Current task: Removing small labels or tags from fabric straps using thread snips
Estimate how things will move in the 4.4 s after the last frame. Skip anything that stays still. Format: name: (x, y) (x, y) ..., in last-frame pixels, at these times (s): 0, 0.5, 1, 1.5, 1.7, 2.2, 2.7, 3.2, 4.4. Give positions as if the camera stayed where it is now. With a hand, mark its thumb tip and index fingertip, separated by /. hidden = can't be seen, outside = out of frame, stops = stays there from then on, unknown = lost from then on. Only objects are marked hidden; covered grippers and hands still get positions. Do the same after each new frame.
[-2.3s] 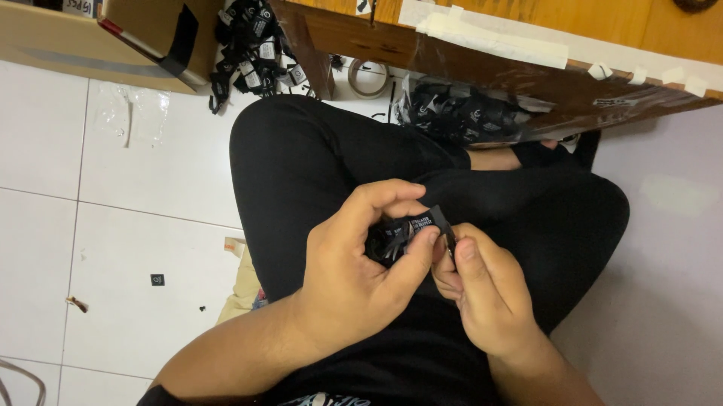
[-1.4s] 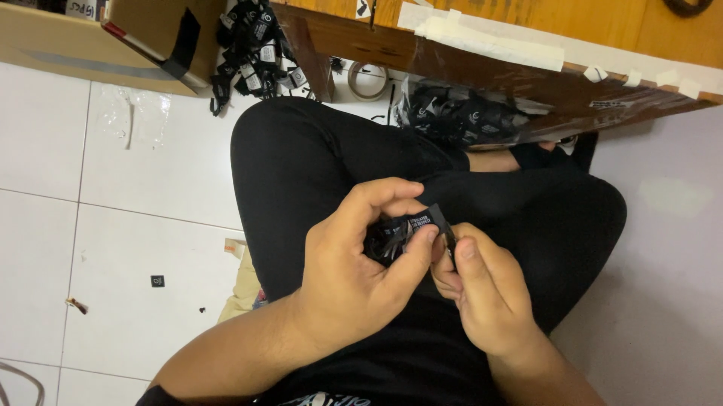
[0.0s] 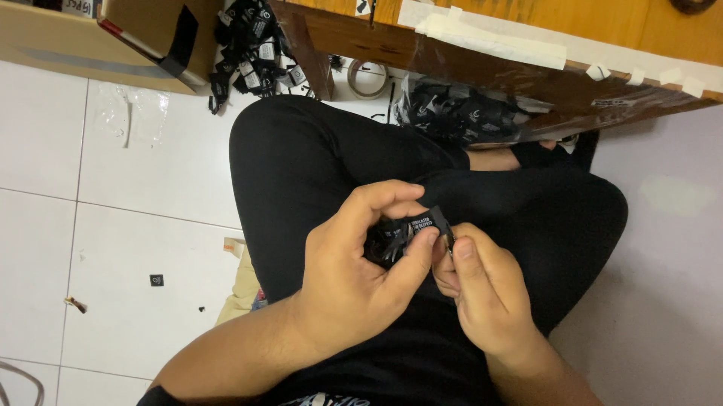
black fabric strap with labels: (407, 232) (404, 233) (404, 232) (403, 233) (404, 233) (405, 234) (417, 250) (423, 234) (427, 230)
black and white thread snips: (451, 246) (453, 248) (450, 246) (449, 247) (450, 248) (488, 229) (492, 238) (510, 256) (517, 241)
left hand: (429, 233)/(414, 189) (426, 237)/(412, 188) (426, 236)/(408, 188) (425, 235)/(407, 187) (427, 234)/(409, 189) (421, 236)/(428, 199) (428, 276)/(439, 221) (434, 243)/(430, 198) (438, 236)/(443, 220)
right hand: (463, 242)/(438, 269) (468, 241)/(433, 268) (465, 240)/(433, 267) (463, 242)/(430, 266) (463, 242)/(433, 268) (487, 233)/(455, 230) (452, 248)/(448, 236) (455, 248)/(463, 242) (459, 241)/(466, 227)

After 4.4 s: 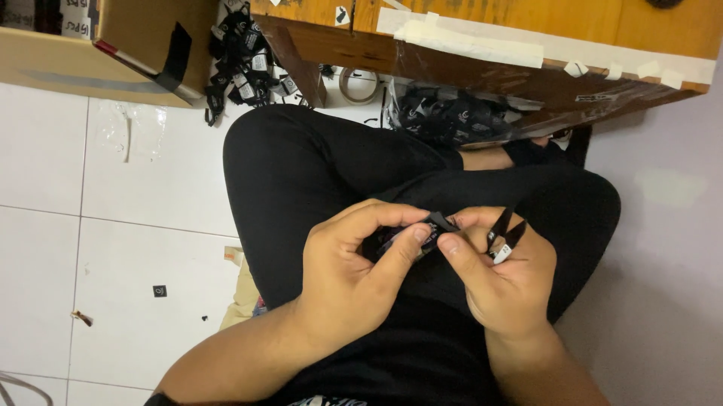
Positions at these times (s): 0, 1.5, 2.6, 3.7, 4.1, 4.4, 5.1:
black fabric strap with labels: (413, 231) (424, 225) (396, 233) (388, 234) stops
black and white thread snips: (503, 239) (489, 219) (451, 266) (437, 255) (436, 252) (434, 252) (460, 247)
left hand: (422, 236)/(426, 220) (429, 236)/(421, 225) (420, 246)/(402, 196) (414, 241)/(387, 189) stops
right hand: (447, 241)/(453, 227) (460, 231)/(447, 223) (465, 252)/(421, 269) (450, 246)/(418, 270) (447, 245)/(417, 270) (445, 245)/(419, 273) (478, 234)/(429, 242)

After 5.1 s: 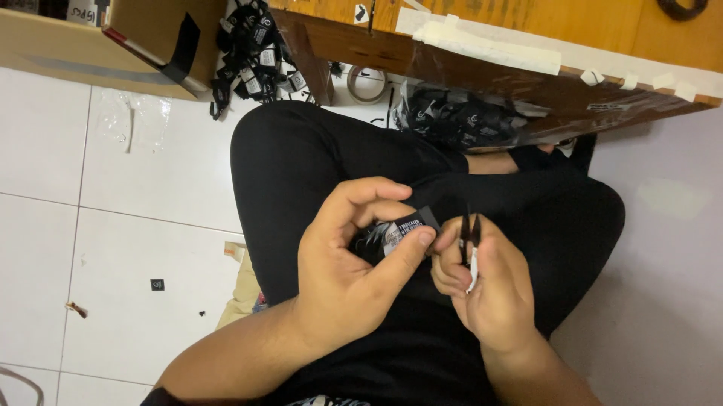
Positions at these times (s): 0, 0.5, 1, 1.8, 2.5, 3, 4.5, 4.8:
black fabric strap with labels: (396, 231) (403, 241) (417, 250) (451, 239) (417, 235) (409, 234) stops
black and white thread snips: (470, 248) (485, 231) (503, 244) (510, 229) (524, 229) (504, 242) (449, 246) (447, 246)
left hand: (423, 239)/(404, 189) (433, 251)/(430, 222) (440, 267)/(423, 235) (444, 263)/(433, 251) (432, 245)/(440, 236) (434, 242)/(433, 235) (428, 238)/(432, 239) (428, 236)/(429, 241)
right hand: (489, 235)/(438, 242) (463, 242)/(442, 234) (459, 253)/(456, 246) (490, 242)/(464, 239) (487, 239)/(476, 208) (449, 246)/(455, 238) (459, 243)/(434, 269) (458, 242)/(441, 274)

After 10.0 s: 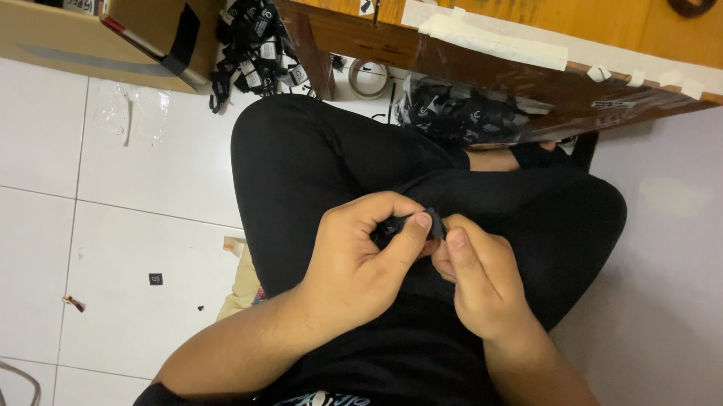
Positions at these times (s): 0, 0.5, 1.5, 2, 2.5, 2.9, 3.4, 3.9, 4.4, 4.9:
black fabric strap with labels: (401, 224) (400, 228) (403, 237) (405, 234) (432, 225) (426, 232) (418, 230) stops
black and white thread snips: (443, 236) hidden hidden (509, 207) (495, 227) (495, 232) (504, 234) (520, 229) (524, 229) (531, 226)
left hand: (426, 225)/(430, 227) (424, 228)/(429, 227) (430, 236)/(434, 236) (418, 234)/(438, 233) (421, 253)/(443, 248) (440, 257)/(420, 260) (437, 239)/(433, 203) (437, 233)/(434, 201) (432, 231)/(431, 203) (429, 234)/(427, 203)
right hand: (455, 232)/(439, 264) (454, 232)/(435, 261) (452, 234)/(435, 264) (507, 213)/(477, 192) (453, 240)/(453, 218) (446, 239)/(451, 230) (448, 245)/(460, 224) (471, 226)/(470, 219) (480, 226)/(474, 218) (490, 223)/(480, 220)

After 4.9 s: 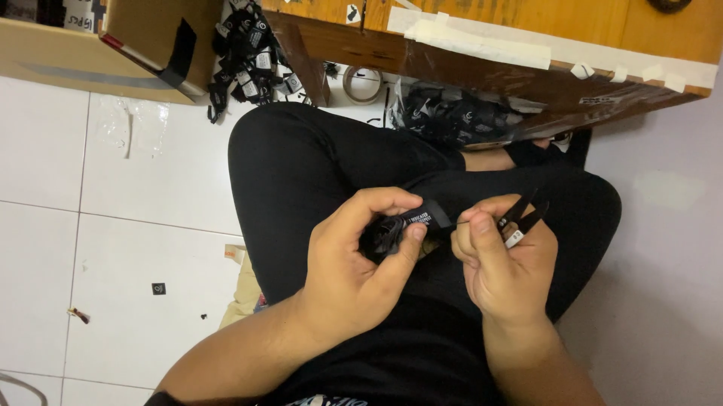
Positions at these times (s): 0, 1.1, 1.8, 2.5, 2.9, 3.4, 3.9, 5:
black fabric strap with labels: (407, 224) (408, 229) (407, 226) (409, 228) (407, 228) (399, 229) (392, 229) (391, 234)
black and white thread snips: (519, 222) (484, 226) (479, 214) (492, 237) (470, 228) (490, 243) (448, 262) (439, 262)
left hand: (417, 233)/(413, 202) (421, 234)/(423, 211) (419, 239)/(420, 222) (421, 237)/(423, 219) (416, 234)/(419, 219) (420, 243)/(421, 209) (411, 237)/(414, 205) (417, 237)/(405, 203)
right hand: (478, 221)/(469, 218) (433, 235)/(449, 228) (437, 224)/(447, 217) (450, 246)/(451, 239) (434, 237)/(432, 232) (459, 255)/(452, 241) (463, 253)/(421, 261) (454, 248)/(418, 270)

